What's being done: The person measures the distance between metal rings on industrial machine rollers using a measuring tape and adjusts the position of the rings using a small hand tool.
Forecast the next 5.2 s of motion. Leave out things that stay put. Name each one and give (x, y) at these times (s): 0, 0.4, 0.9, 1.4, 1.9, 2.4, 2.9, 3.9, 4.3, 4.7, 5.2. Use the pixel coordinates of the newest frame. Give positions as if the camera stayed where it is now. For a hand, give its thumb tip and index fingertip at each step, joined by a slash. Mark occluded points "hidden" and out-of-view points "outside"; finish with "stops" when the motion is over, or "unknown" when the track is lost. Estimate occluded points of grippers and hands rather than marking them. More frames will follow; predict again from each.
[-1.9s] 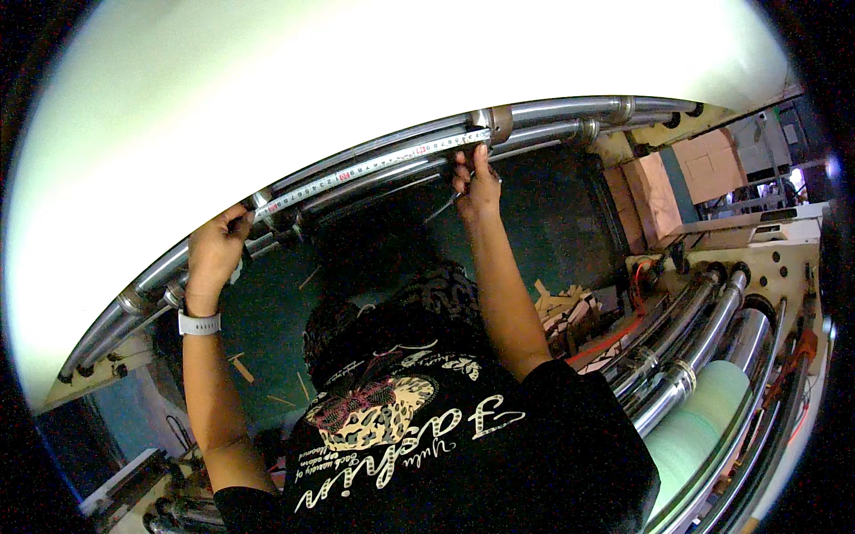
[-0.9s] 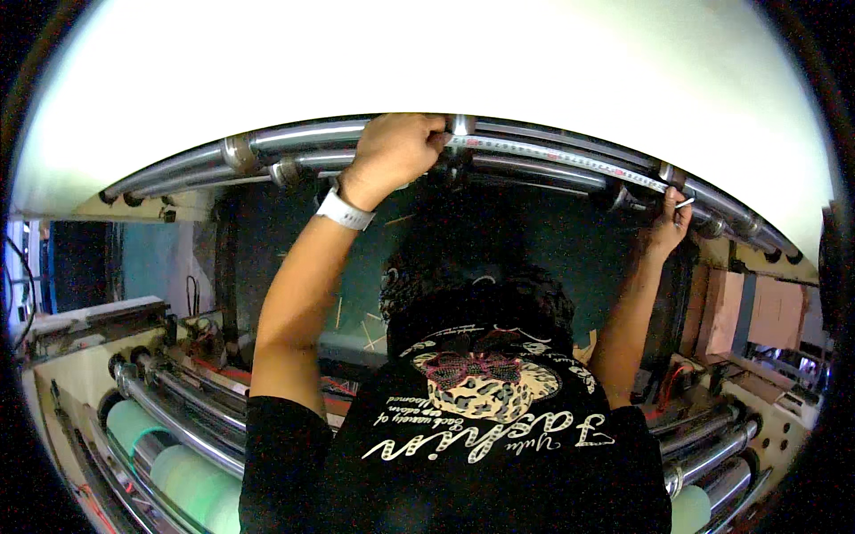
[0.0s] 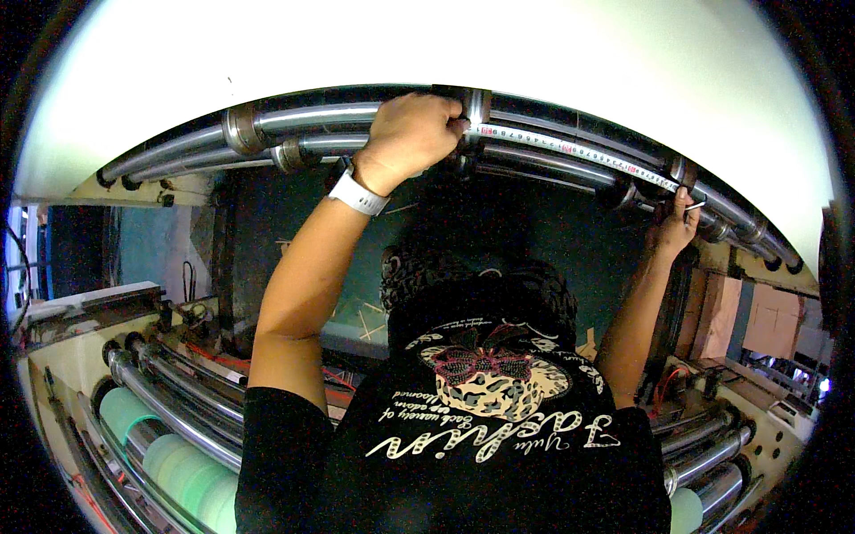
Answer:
metal hex key: (693, 207) (694, 206) (695, 206) (649, 219) (601, 230) (601, 227) (616, 240) (693, 205) stops
left hand: (464, 126)/(454, 121) (464, 124)/(455, 121) (458, 123)/(454, 120) (453, 121)/(441, 118) (447, 125)/(436, 117) (449, 121)/(439, 116) (454, 124)/(438, 115) (467, 127)/(456, 118) stops
right hand: (683, 190)/(680, 193) (684, 189)/(679, 193) (682, 189)/(678, 191) (670, 193)/(669, 200) (658, 193)/(640, 188) (659, 193)/(640, 186) (664, 203)/(654, 206) (682, 188)/(680, 193) stops

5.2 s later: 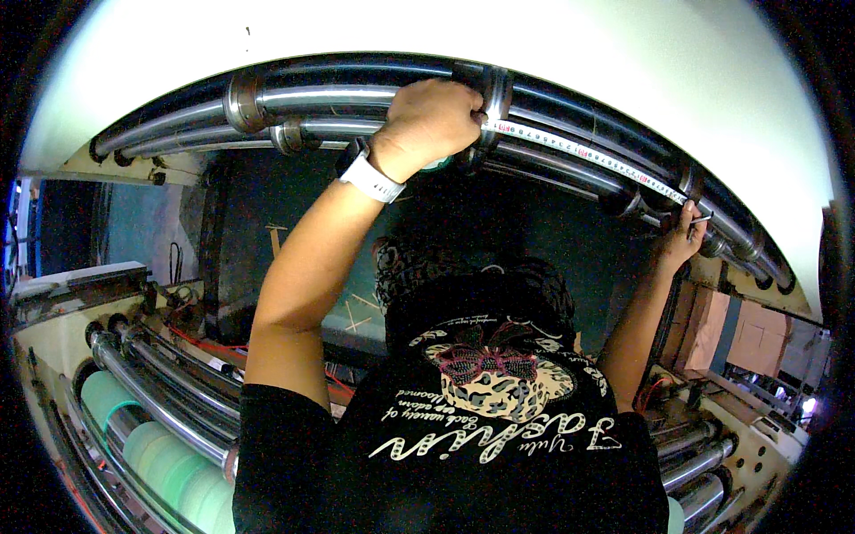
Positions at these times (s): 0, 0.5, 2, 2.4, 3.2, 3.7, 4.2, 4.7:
measuring tape: (585, 152) (588, 148) (580, 153) (578, 150) (490, 254) (488, 268) (483, 279) (471, 268)
metal hex key: (699, 222) (699, 217) (694, 217) (694, 216) (673, 248) (661, 249) (649, 250) (636, 251)
left hand: (478, 119)/(471, 112) (483, 117)/(468, 110) (474, 117)/(462, 116) (476, 118)/(464, 111) (423, 233)/(417, 228) (424, 252)/(425, 250) (423, 259)/(417, 257) (413, 248)/(400, 243)
right hand: (689, 204)/(687, 208) (691, 200)/(688, 205) (685, 200)/(680, 205) (686, 200)/(681, 205) (666, 235)/(663, 224) (676, 217)/(676, 199) (661, 223)/(662, 206) (647, 229)/(629, 229)

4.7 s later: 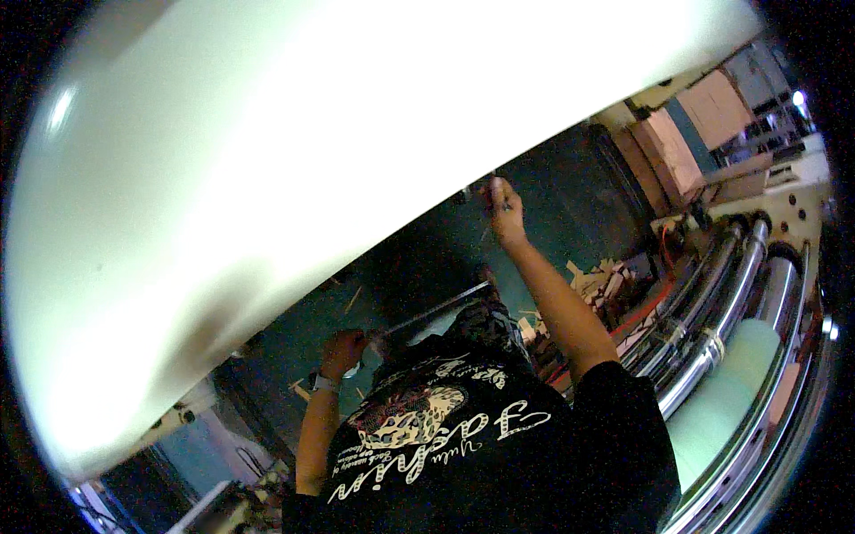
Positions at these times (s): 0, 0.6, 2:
measuring tape: (417, 316) (408, 291) (374, 283)
metal hex key: (505, 203) (492, 188) (499, 165)
left hand: (367, 339)/(359, 342) (357, 318)/(351, 320) (329, 333)/(325, 338)

